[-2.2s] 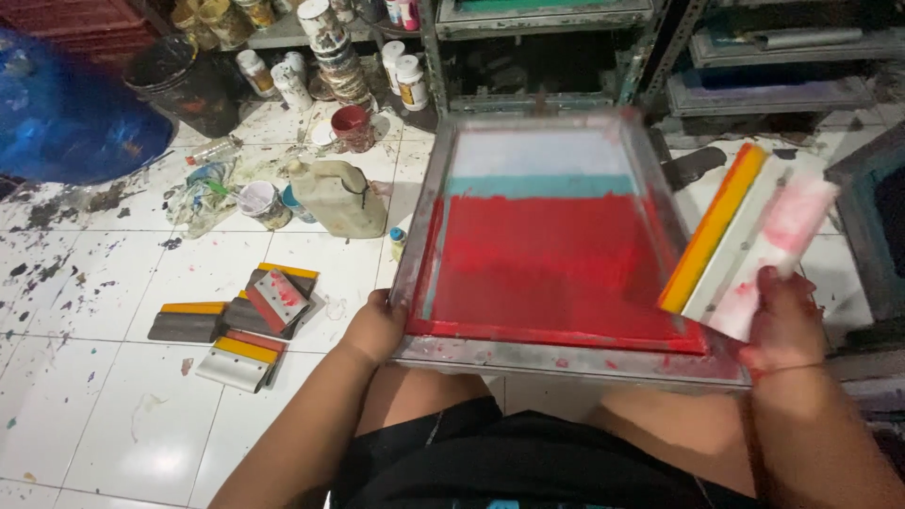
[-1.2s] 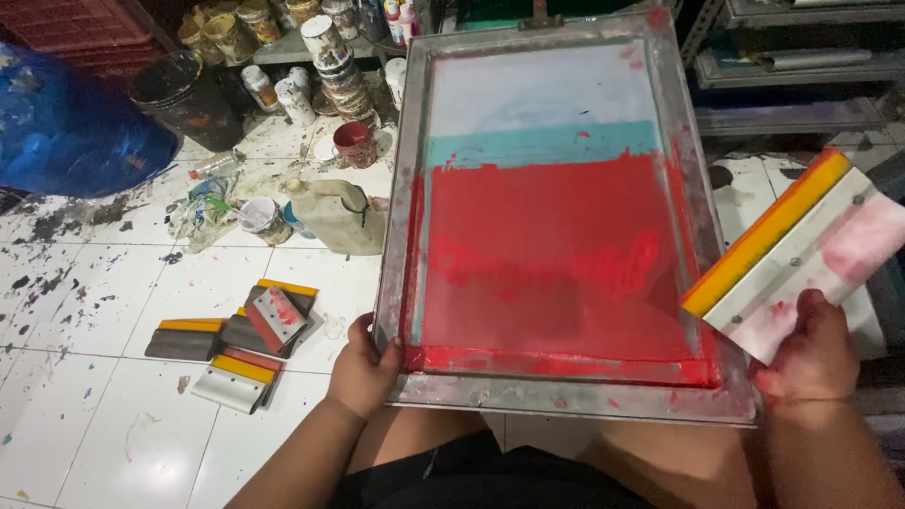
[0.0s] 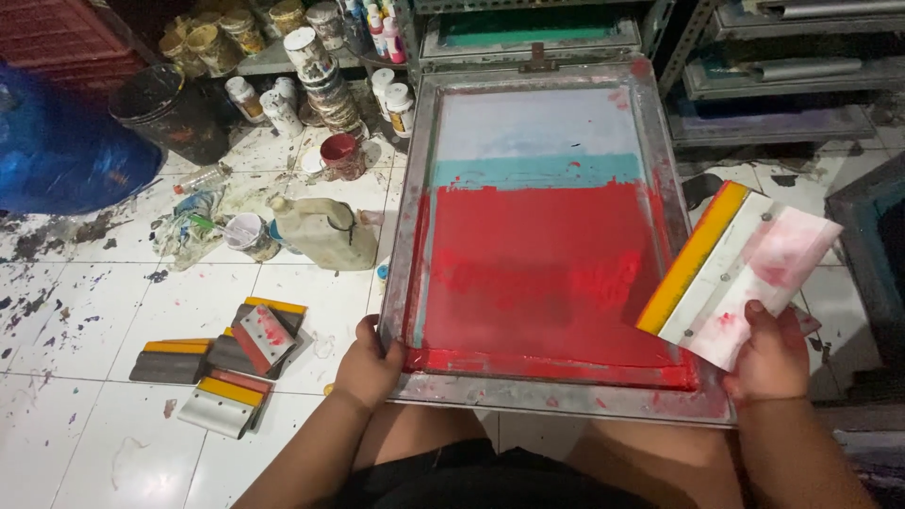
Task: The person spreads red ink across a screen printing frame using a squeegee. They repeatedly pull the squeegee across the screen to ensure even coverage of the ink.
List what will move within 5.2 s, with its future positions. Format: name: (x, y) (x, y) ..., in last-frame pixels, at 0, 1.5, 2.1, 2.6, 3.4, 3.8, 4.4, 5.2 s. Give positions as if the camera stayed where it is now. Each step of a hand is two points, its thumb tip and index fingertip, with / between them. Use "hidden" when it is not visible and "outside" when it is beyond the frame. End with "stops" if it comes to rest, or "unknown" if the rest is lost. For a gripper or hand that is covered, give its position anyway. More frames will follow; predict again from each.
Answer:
wide aluminium squeegee with yellow blade: (738, 276) (589, 211) (596, 245) (619, 345) (602, 211) (595, 218) (612, 299) (531, 211)
left hand: (397, 341)/(378, 323) (556, 230)/(564, 209) (556, 258)/(555, 249) (564, 350)/(574, 337) (562, 206)/(567, 213) (556, 237)/(569, 218) (568, 318)/(583, 299) (478, 215)/(502, 207)
right hand: (752, 308)/(752, 296) (619, 233)/(609, 212) (625, 267)/(610, 242) (657, 369)/(648, 348) (634, 225)/(623, 215) (623, 242)/(617, 220) (647, 323)/(651, 310) (564, 230)/(562, 213)

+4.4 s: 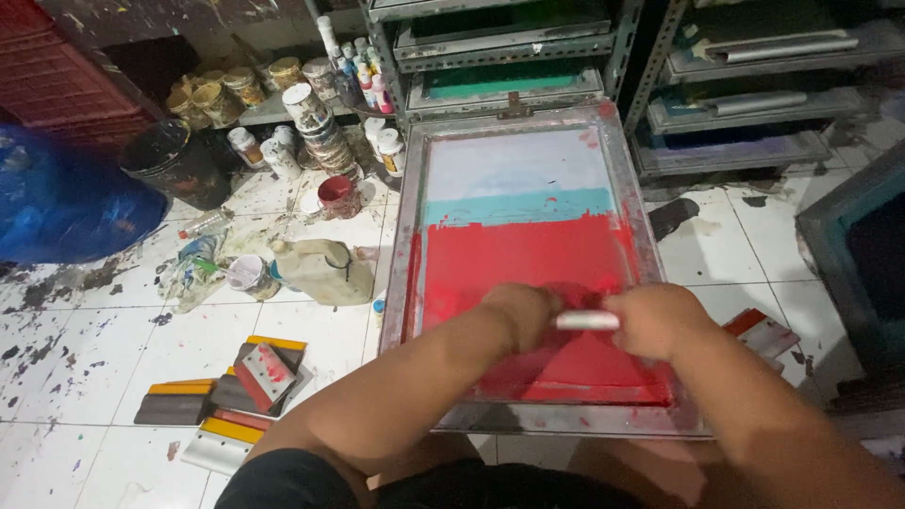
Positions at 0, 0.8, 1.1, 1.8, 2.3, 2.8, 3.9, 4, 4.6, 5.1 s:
wide aluminium squeegee with yellow blade: (583, 318) (507, 241) (494, 239) (498, 338) (473, 252) (465, 233) (462, 362) (462, 370) (478, 252) (490, 261)
left hand: (543, 337)/(558, 319) (459, 247)/(481, 238) (455, 246)/(473, 237) (458, 364)/(467, 342) (431, 262)/(437, 252) (424, 255)/(441, 235) (417, 376)/(428, 361) (425, 389)/(426, 373) (429, 273)/(452, 255) (451, 271)/(462, 261)
right hand: (615, 338)/(618, 326) (537, 257)/(535, 241) (525, 245)/(515, 231) (534, 354)/(534, 343) (500, 272)/(501, 253) (492, 251)/(483, 230) (497, 382)/(497, 360) (498, 392)/(497, 371) (508, 274)/(508, 250) (515, 282)/(511, 257)

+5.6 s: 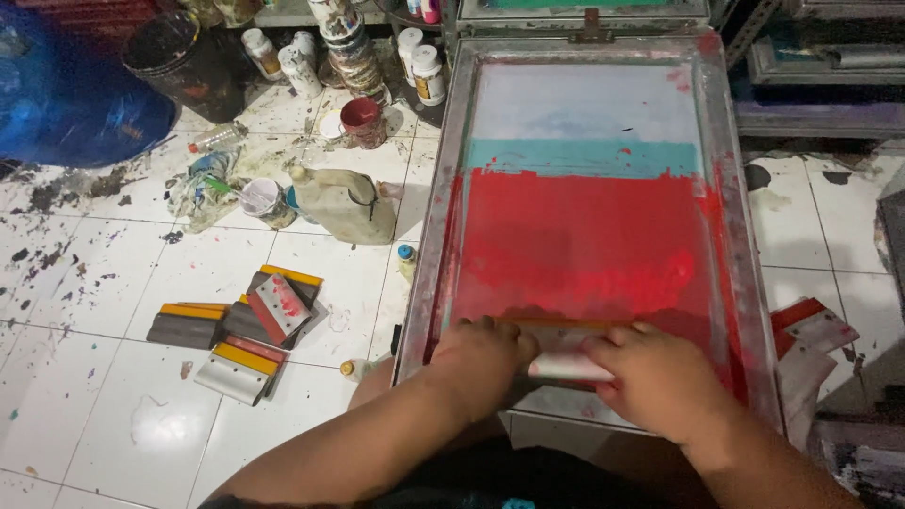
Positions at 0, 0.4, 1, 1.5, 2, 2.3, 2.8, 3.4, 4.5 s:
wide aluminium squeegee with yellow blade: (566, 352) (658, 305) (576, 397) (466, 336) (486, 305) (505, 307) (516, 333) (545, 464) (505, 443)
red ink-covered spatula: hidden hidden hidden (757, 350) (723, 337) (714, 348) outside (560, 391) (546, 386)
left hand: (523, 378)/(524, 347) (495, 354)/(472, 287) (568, 386)/(592, 350) (492, 316)/(537, 316) (497, 299)/(546, 306) (495, 293)/(552, 305) (557, 321)/(570, 376) (582, 479)/outside (526, 405)/(556, 453)
right hand: (606, 388)/(584, 345) (684, 354)/(684, 319) (606, 396)/(567, 432) outside/(882, 359) (730, 370)/(739, 348) (715, 359)/(718, 369) (868, 369)/(836, 385) (673, 399)/(659, 357) (664, 415)/(652, 378)

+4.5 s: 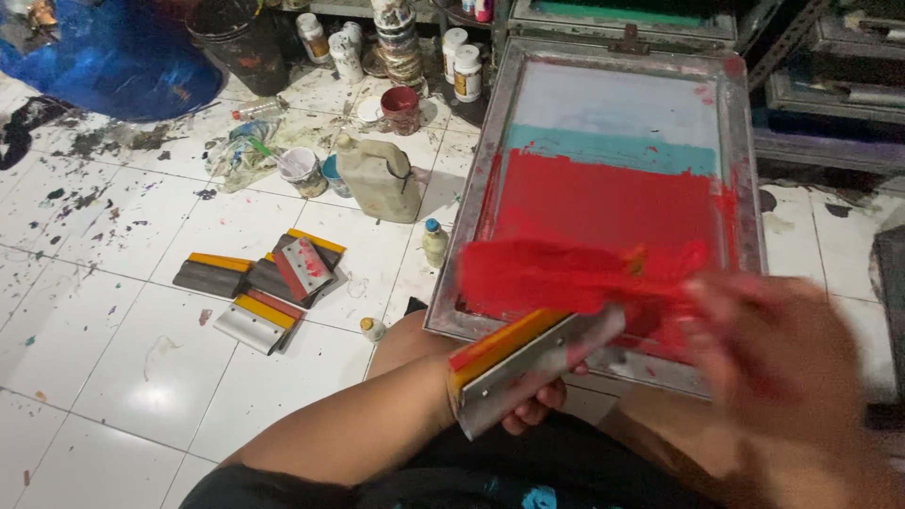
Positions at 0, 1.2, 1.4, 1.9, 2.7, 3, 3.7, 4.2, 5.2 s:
wide aluminium squeegee with yellow blade: (534, 365) (533, 342) (534, 344) (538, 360) (530, 349) (533, 313) (518, 345) (528, 337) (516, 372)
red ink-covered spatula: (594, 283) (653, 245) (653, 243) (610, 308) (608, 298) (563, 357) (600, 296) (680, 236) (610, 291)
left hand: (555, 335)/(581, 374) (513, 314)/(562, 346) (521, 317)/(544, 357) (533, 325)/(563, 347) (526, 315)/(553, 343) (522, 307)/(548, 325) (514, 309)/(544, 340) (516, 319)/(535, 354) (525, 332)/(542, 367)
right hand: (686, 323)/(680, 289) (707, 328)/(707, 305) (723, 324)/(718, 305) (711, 378)/(693, 352) (702, 359)/(685, 351) (672, 403)/(654, 378) (691, 360)/(681, 344) (752, 317)/(739, 308) (704, 348)/(691, 340)

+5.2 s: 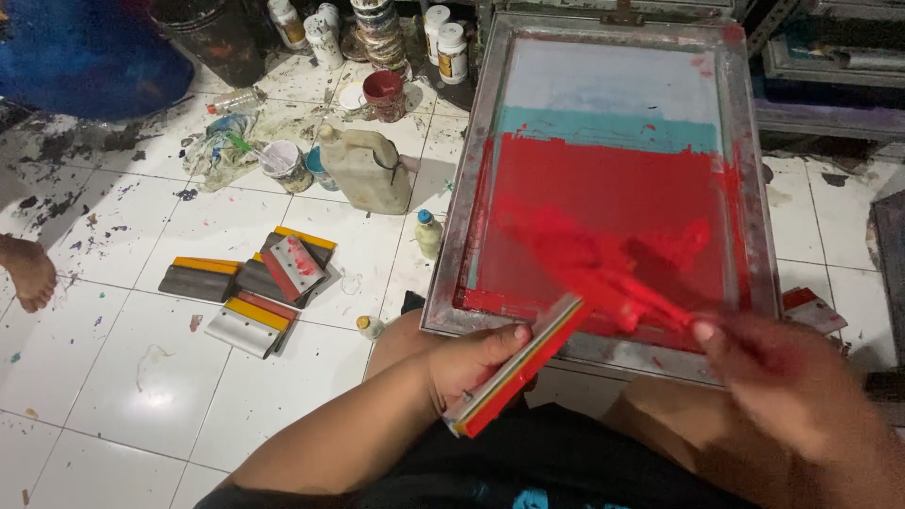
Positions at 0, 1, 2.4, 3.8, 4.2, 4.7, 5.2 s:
wide aluminium squeegee with yellow blade: (515, 368) (509, 337) (536, 353) (533, 357) (584, 279) (460, 262) (523, 258)
red ink-covered spatula: (608, 280) (574, 284) (671, 254) (633, 290) (867, 314) (748, 341) (732, 324)
left hand: (521, 327)/(541, 361) (542, 333)/(561, 386) (527, 324)/(535, 372) (540, 323)/(548, 357) (666, 255)/(722, 321) (491, 299)/(512, 305) (524, 249)/(560, 277)
right hand: (707, 334)/(692, 326) (663, 339)/(659, 303) (750, 305)/(736, 303) (734, 327)/(716, 324) (855, 346)/(828, 372) (757, 366)/(763, 375) (759, 333)/(758, 339)

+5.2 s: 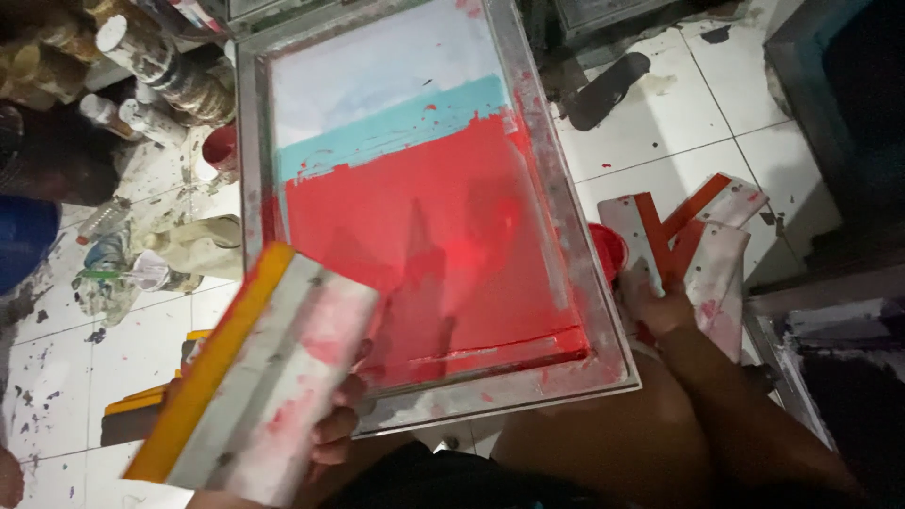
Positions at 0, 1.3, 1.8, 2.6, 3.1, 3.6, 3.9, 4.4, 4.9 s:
metal screen printing frame with red ink: (413, 187) (426, 190) (404, 197) (391, 201) (387, 210) (393, 211) (393, 213) (385, 223) (315, 270)
wide aluminium squeegee with yellow blade: (257, 379) (438, 225) (416, 154) (454, 265) (604, 253) (632, 265) (638, 263) (658, 250) (375, 256)
left hand: (260, 365)/(322, 371) (308, 396)/(261, 360) (298, 410)/(262, 364) (301, 410)/(266, 363) (295, 411)/(255, 365) (279, 392)/(269, 382) (279, 395)/(270, 388) (259, 385)/(258, 370) (358, 324)/(319, 208)
right hand: (640, 275)/(651, 274) (490, 269)/(493, 236) (450, 164)/(449, 148) (492, 288)/(494, 265) (600, 275)/(619, 247) (665, 268)/(647, 204) (670, 272)/(661, 216) (687, 267)/(686, 202) (443, 266)/(406, 221)

